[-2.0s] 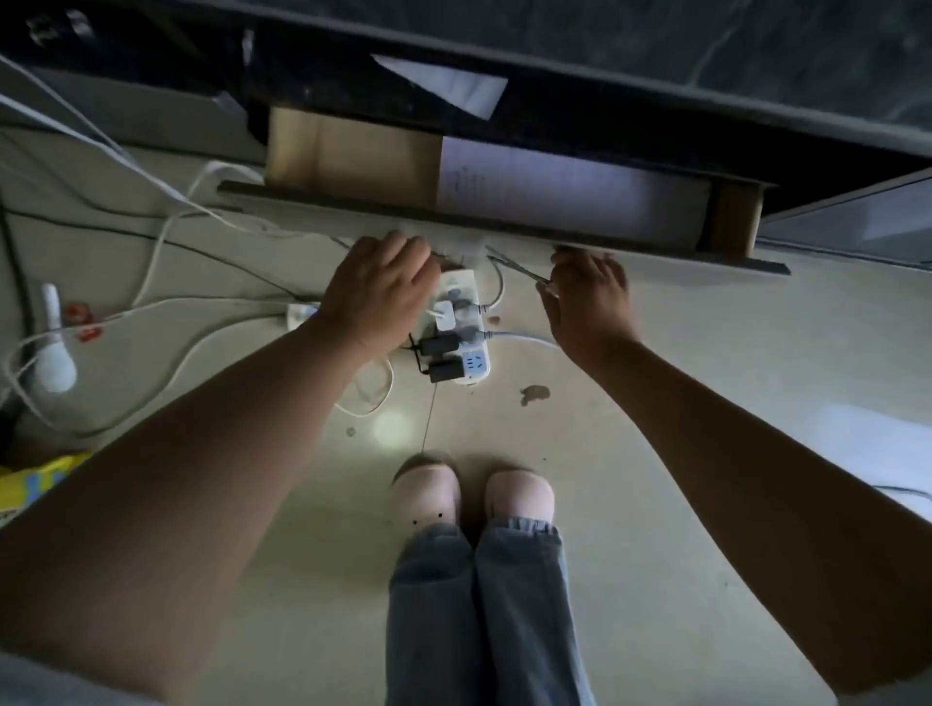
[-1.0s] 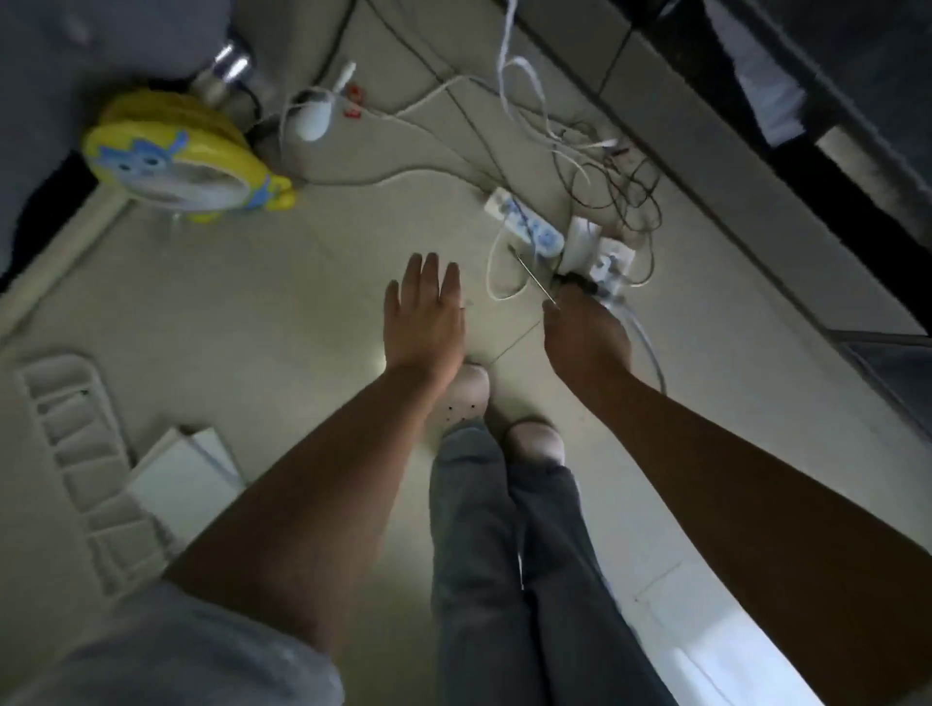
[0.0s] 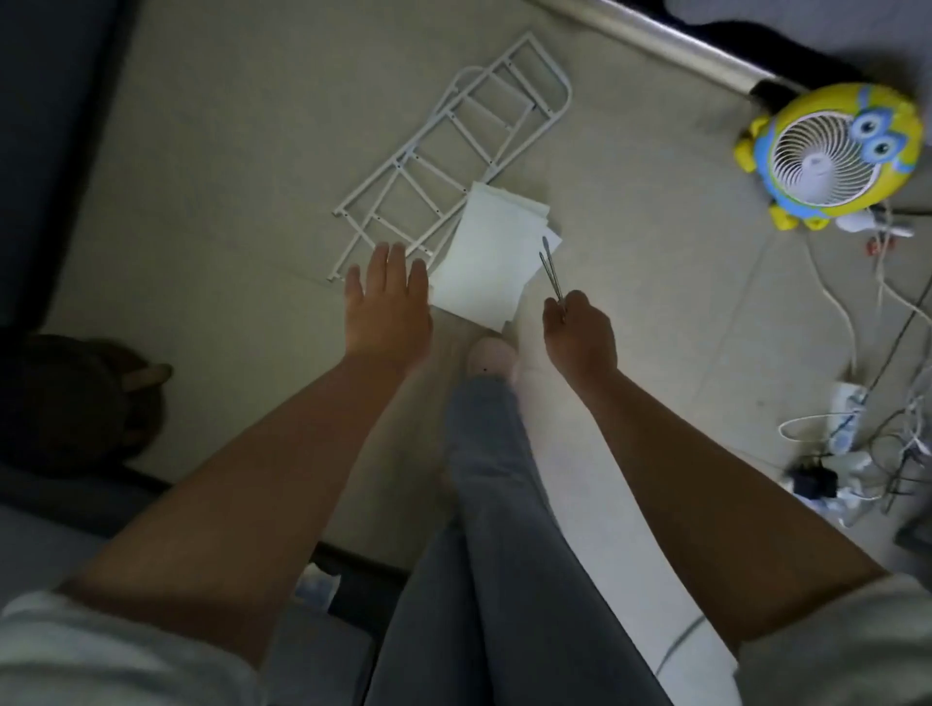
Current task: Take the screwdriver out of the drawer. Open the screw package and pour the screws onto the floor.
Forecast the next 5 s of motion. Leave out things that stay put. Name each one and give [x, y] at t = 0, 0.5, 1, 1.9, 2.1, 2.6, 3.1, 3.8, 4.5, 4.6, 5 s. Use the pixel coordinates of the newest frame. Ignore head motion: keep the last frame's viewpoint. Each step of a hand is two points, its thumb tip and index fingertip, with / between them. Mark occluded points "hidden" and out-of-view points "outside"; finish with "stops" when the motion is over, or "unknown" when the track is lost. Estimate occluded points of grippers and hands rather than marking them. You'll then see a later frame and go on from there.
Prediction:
pair of clear-handled screwdrivers: [553, 280] [477, 150] [411, 265] [446, 300] [467, 323] [507, 357] [530, 343] stops
white wooden board: [488, 259] [488, 259] [488, 259] [488, 259] [488, 259] [488, 259] [488, 259] [487, 254] [476, 257] [480, 267] [485, 310]
stack of white boards: [505, 240] [505, 240] [505, 240] [505, 240] [505, 240] [505, 240] [505, 240] [488, 250] [477, 252] [478, 263] [487, 302]
left hand: [421, 301]/[410, 247] [345, 135]/[357, 92] [293, 121]/[321, 110] [398, 138]/[414, 139] [426, 183]/[442, 180] [461, 227]/[494, 219] [465, 228]/[492, 218] [479, 219]/[501, 191] [474, 227]/[481, 219] [479, 235]/[484, 230] [470, 246]/[473, 241]
right hand: [553, 297]/[562, 313] [474, 161]/[472, 178] [395, 269]/[395, 283] [422, 304]/[431, 312] [447, 326]/[454, 333] [492, 354]/[497, 365] [502, 334]/[511, 352] [491, 276]/[522, 297] [489, 272]/[501, 292] [492, 287]/[497, 300] [488, 324]/[499, 347]

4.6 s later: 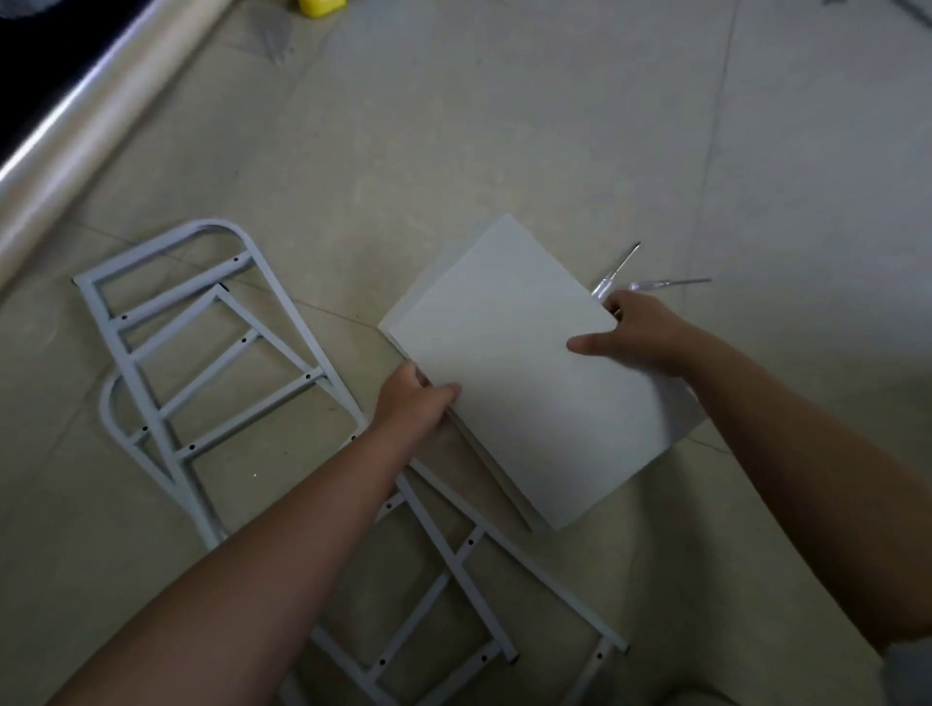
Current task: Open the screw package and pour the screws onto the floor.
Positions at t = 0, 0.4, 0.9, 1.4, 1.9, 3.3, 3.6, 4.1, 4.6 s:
white wooden board: [536, 370] [601, 365] [457, 349] [403, 318] [392, 325] stops
stack of white boards: [520, 377] [578, 364] [460, 345] [426, 344] [428, 354] stops
clear zip bag: hidden hidden [572, 316] [563, 321] [605, 272] [416, 364] [416, 363] [444, 372] [459, 405]
bunch of black screws: hidden hidden hidden [509, 299] [562, 313] [405, 386] [402, 390] [422, 405] [423, 415]
left hand: [456, 381]/[440, 375] [469, 405]/[460, 398] [408, 381]/[390, 389] [402, 408]/[382, 360] [446, 363]/[429, 341] [424, 302]/[397, 307] [429, 328]/[404, 329] [442, 347]/[437, 353] [435, 346]/[442, 371]
right hand: [568, 346]/[591, 336] [628, 358]/[655, 342] [507, 316]/[520, 312] [598, 359]/[635, 347] [673, 256]/[672, 273] [433, 364]/[446, 347] [470, 324]/[475, 340] [470, 325]/[472, 347] [464, 360]/[453, 361]

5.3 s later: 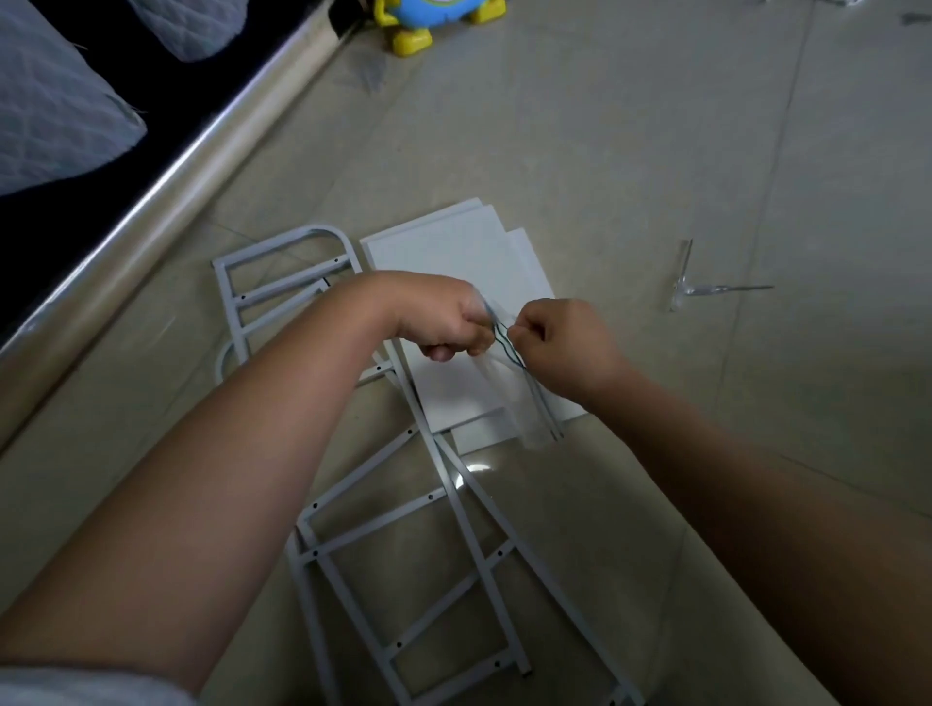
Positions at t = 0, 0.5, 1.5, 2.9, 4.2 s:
clear zip bag: [513, 376] [510, 393] [517, 374] [543, 367] [477, 329]
bunch of black screws: [487, 396] [486, 407] [496, 400] [510, 408] [532, 369]
left hand: [483, 332]/[472, 348] [494, 330]/[491, 359] [495, 325]/[497, 345] [487, 359]/[496, 343] [462, 347]/[473, 352]
right hand: [515, 313]/[521, 330] [513, 358]/[511, 373] [519, 354]/[527, 369] [596, 323]/[587, 326] [581, 317]/[573, 307]

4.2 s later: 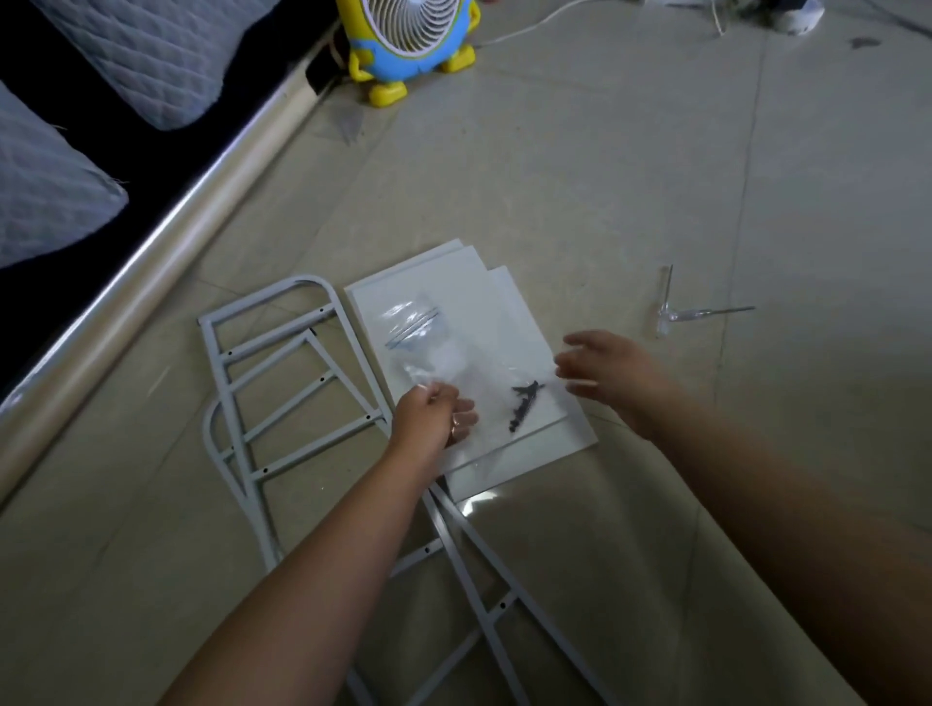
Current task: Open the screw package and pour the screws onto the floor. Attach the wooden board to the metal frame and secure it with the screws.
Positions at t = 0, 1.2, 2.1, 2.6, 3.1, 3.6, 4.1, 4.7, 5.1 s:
clear zip bag: [463, 371] [649, 427] [672, 398] [275, 419] [128, 547] [69, 562] stops
bunch of black screws: [524, 403] [660, 434] [620, 379] stops
left hand: [449, 391]/[460, 397] [601, 423]/[611, 434] [600, 403]/[604, 403] [267, 456]/[270, 441] [107, 593]/[62, 603] [223, 537]/[210, 515] [236, 521]/[241, 512] [402, 631]/[376, 569] [387, 566]/[374, 549]
right hand: [564, 356]/[556, 344] [726, 422]/[714, 430] [725, 377]/[710, 376] [476, 469]/[464, 464] [422, 485]/[413, 468] [428, 508]/[413, 479] [436, 548]/[424, 493] [486, 528]/[470, 488] [475, 548]/[474, 520]

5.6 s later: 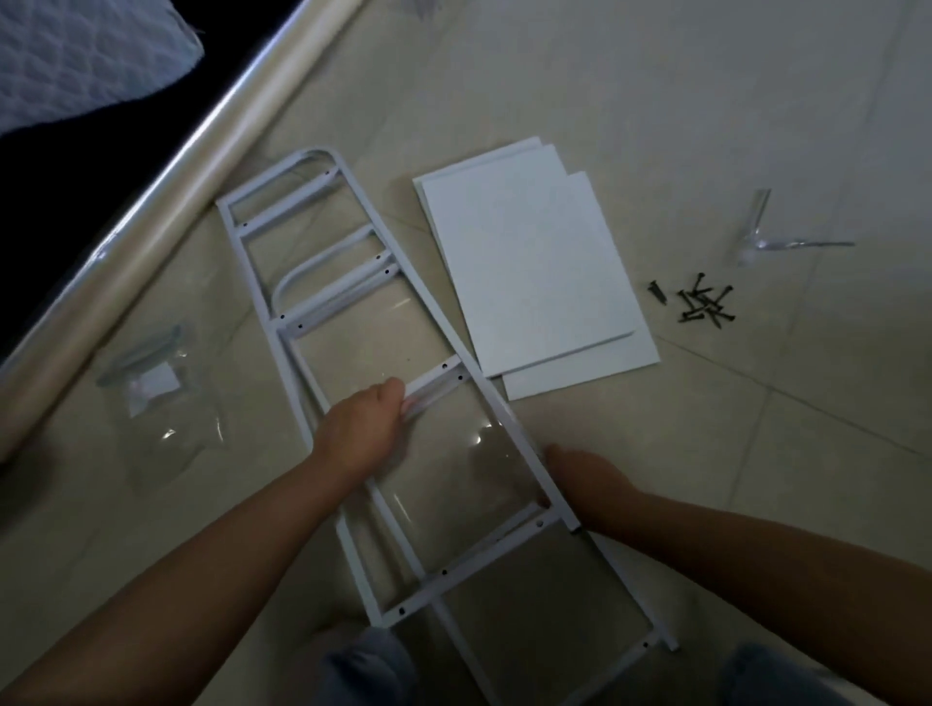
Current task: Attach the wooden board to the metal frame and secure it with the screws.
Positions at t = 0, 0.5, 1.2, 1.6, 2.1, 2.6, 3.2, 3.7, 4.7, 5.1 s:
white wooden board: [524, 259] [524, 259] [524, 259] [524, 259] [524, 259] [536, 255] [569, 236] [596, 341] [611, 317] [606, 320]
white metal ladder-shaped frame: [379, 357] [350, 370] [424, 286] [438, 265] [413, 286] [410, 317] [413, 307] [461, 287] [413, 245] [415, 246]
white metal ladder-shaped frame: [444, 451] [438, 428] [582, 316] [667, 252] [653, 163] [644, 41] stops
left hand: [407, 395]/[388, 394] [372, 419]/[351, 425] [414, 340]/[416, 332] [427, 306]/[425, 297] [423, 324]/[420, 322] [450, 354]/[422, 352] [433, 320]/[415, 341] [488, 315]/[467, 328] [433, 227]/[422, 253] [431, 244]/[412, 277]
right hand: [537, 489]/[541, 461] [512, 420]/[516, 412] [698, 308]/[702, 301] [793, 251]/[800, 255] [727, 198]/[722, 196] [579, 250]/[624, 243] [624, 255]/[644, 255] [675, 356]/[692, 366] [715, 311]/[705, 302] [640, 313]/[650, 300]

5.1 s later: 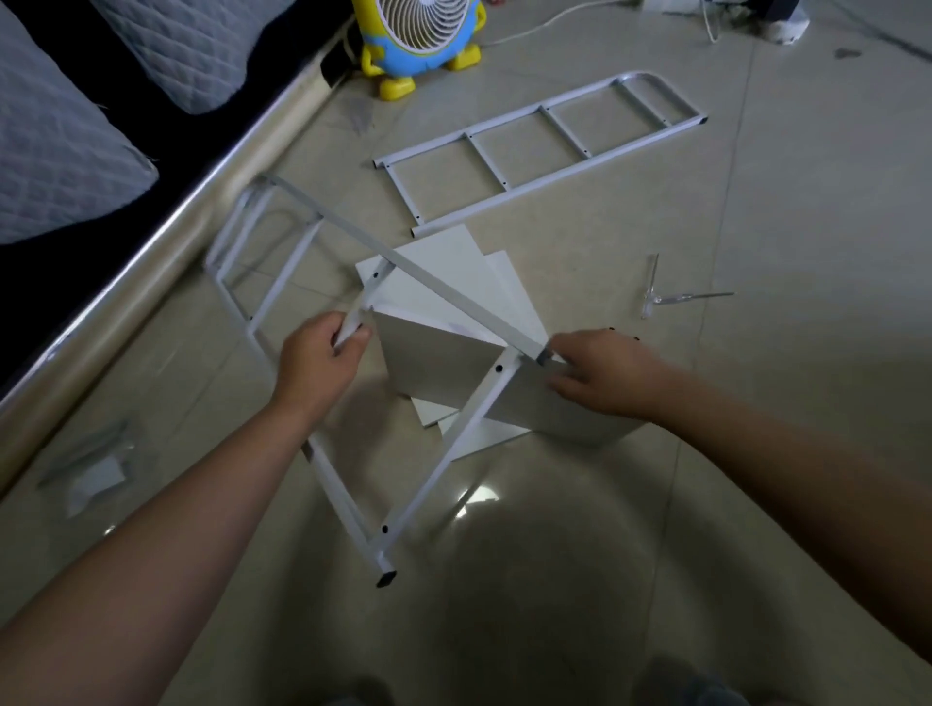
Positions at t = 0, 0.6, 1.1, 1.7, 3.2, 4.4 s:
white wooden board: [510, 378] [543, 358] [540, 395] [514, 419] [520, 395] [456, 492]
white metal ladder-shaped frame: [347, 328] [393, 207] [429, 324] [439, 349] [447, 254] [440, 318]
left hand: [361, 325]/[344, 355] [399, 198]/[401, 216] [469, 347]/[426, 317] [477, 349]/[438, 345] [433, 411]/[411, 381] [409, 413]/[358, 329]
right hand: [544, 369]/[554, 357] [564, 339]/[568, 338] [585, 378]/[591, 367] [588, 366]/[572, 351] [567, 363]/[567, 286] [560, 377]/[556, 353]

